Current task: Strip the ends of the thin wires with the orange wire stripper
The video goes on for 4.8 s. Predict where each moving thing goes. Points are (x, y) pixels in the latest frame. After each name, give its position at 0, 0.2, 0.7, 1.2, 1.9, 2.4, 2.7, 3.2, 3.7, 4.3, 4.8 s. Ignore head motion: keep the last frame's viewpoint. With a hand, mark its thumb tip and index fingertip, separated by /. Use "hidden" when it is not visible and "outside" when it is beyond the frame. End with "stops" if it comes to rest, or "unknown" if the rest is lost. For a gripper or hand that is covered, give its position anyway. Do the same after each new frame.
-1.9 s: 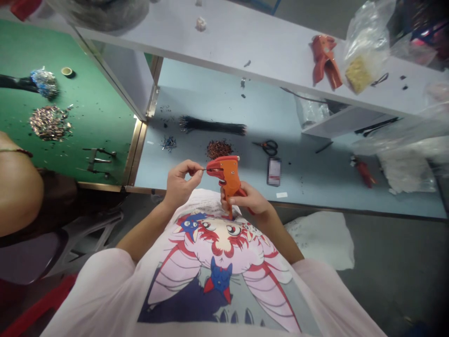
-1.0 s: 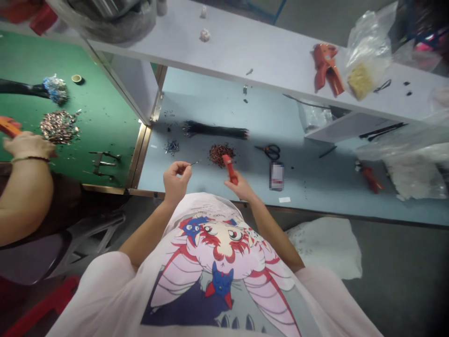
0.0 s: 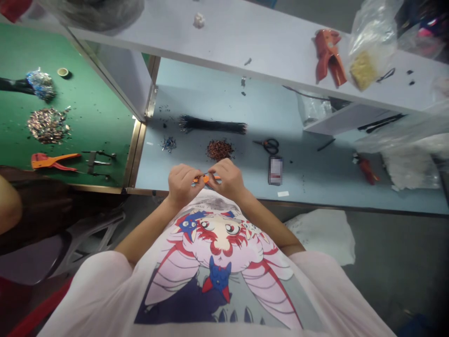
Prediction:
orange wire stripper: (205, 180) (205, 180) (205, 180) (204, 179) (215, 164) (226, 173) (228, 175) (230, 175) (226, 163) (222, 180) (216, 180)
short thin black wire: (204, 174) (204, 174) (176, 166) (186, 160) (193, 163) (208, 170) (212, 176) (217, 178) (206, 166) (193, 167) hidden
left hand: (201, 177)/(201, 180) (200, 177)/(200, 180) (179, 170)/(179, 169) (187, 162)/(184, 166) (192, 168)/(190, 168) (206, 173)/(206, 172) (210, 179)/(210, 179) (215, 181)/(215, 179) (208, 166)/(208, 166) (194, 167)/(192, 165) (211, 182)/(212, 179)
right hand: (211, 174)/(210, 177) (211, 175)/(210, 178) (227, 168)/(225, 170) (209, 186)/(212, 177) (221, 171)/(210, 177) (229, 181)/(217, 191) (232, 188)/(220, 197) (234, 191)/(225, 201) (232, 168)/(220, 181) (226, 189)/(229, 183) (212, 182)/(211, 180)

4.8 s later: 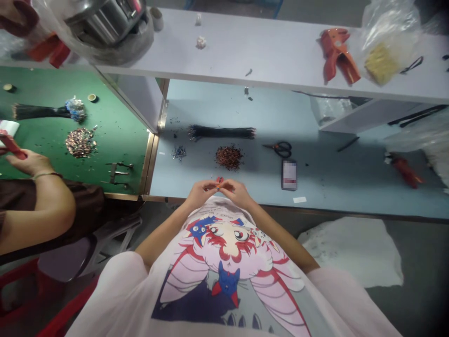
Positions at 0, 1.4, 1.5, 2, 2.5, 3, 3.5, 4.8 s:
left hand: (218, 189)/(220, 186) (181, 161)/(180, 159) (180, 163)/(178, 160) (191, 164)/(191, 159) (224, 135)/(226, 127) (223, 141)/(225, 131) (222, 138)/(221, 138) (221, 136)/(221, 137)
right hand: (220, 189)/(219, 187) (257, 193)/(256, 193) (261, 190)/(263, 188) (254, 184)/(265, 184) (253, 186)/(266, 185) stops

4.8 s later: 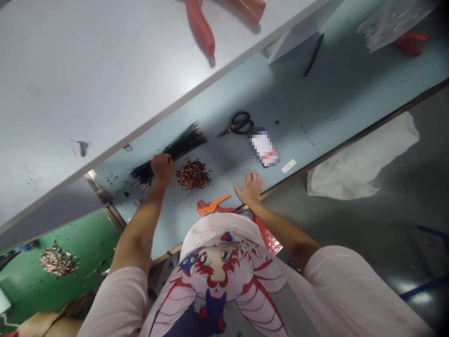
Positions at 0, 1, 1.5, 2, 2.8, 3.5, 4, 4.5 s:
long thin black wire: hidden hidden hidden hidden hidden hidden (183, 222) (186, 239)
left hand: (170, 159)/(171, 157) (167, 147)/(169, 147) (169, 150)/(168, 148) (165, 150)/(166, 149) (166, 147)/(166, 150) (179, 158)/(181, 158) (186, 222)/(189, 217) (188, 244)/(191, 239)

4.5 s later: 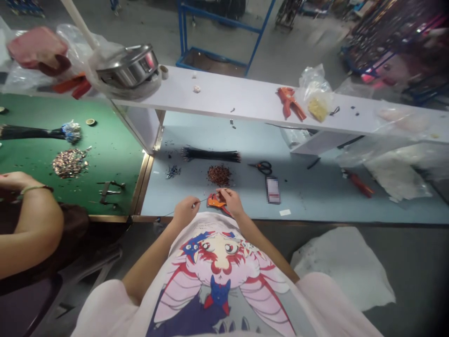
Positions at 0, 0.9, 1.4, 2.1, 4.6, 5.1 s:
orange wire stripper: (217, 203) (217, 202) (225, 189) (220, 192) (235, 202) (235, 202)
long thin black wire: (199, 201) (198, 191) (198, 185) (199, 189) hidden hidden
left hand: (200, 205)/(201, 204) (198, 195)/(199, 194) (200, 187)/(200, 186) (201, 191)/(202, 190) unknown

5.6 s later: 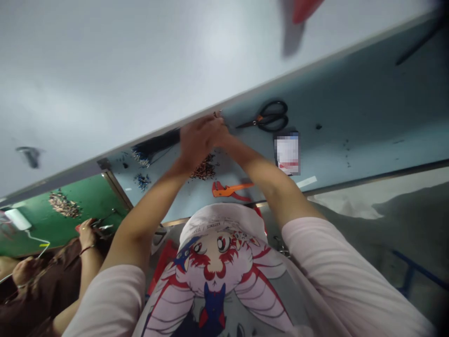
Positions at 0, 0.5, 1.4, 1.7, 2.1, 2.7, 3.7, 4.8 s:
orange wire stripper: (228, 191) (228, 191) (228, 191) (228, 191) (228, 191) (228, 191) hidden (173, 276)
long thin black wire: hidden (282, 217) (179, 252) (185, 247) (187, 241) (167, 230) (146, 259) (143, 268)
left hand: (217, 126)/(220, 123) (283, 218)/(263, 213) (179, 259)/(183, 252) (181, 255)/(186, 246) (183, 247)/(188, 240) (168, 236)/(170, 230) (149, 263)/(151, 254) (144, 271)/(148, 267)
right hand: (200, 127)/(196, 117) (197, 134)/(195, 113) (169, 155)/(166, 154) (170, 147)/(170, 145) (186, 141)/(183, 140) (212, 175)/(212, 166) unknown

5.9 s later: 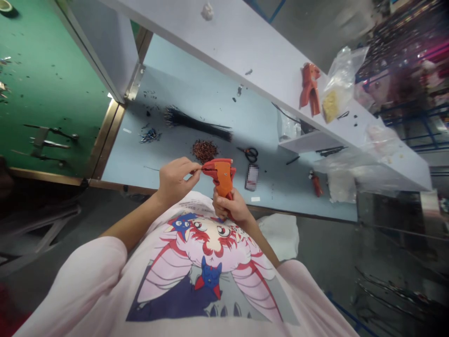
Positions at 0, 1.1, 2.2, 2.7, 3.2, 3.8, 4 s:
orange wire stripper: (223, 179) (202, 186) (202, 186) (202, 186) (203, 186) (221, 171) (222, 179)
long thin black wire: (198, 168) (201, 169) (188, 172) (163, 161) (173, 163) (188, 160) (192, 160)
left hand: (199, 171)/(202, 172) (199, 171)/(201, 171) (184, 173)/(185, 177) (159, 161)/(162, 162) (172, 164)/(174, 164) (189, 162)/(190, 162) (192, 163)/(194, 163)
right hand: (218, 199)/(217, 198) (210, 172)/(207, 168) (197, 172)/(194, 173) (219, 165)/(216, 160) (208, 193)/(210, 182) (215, 181)/(209, 178) (220, 186)/(210, 186)

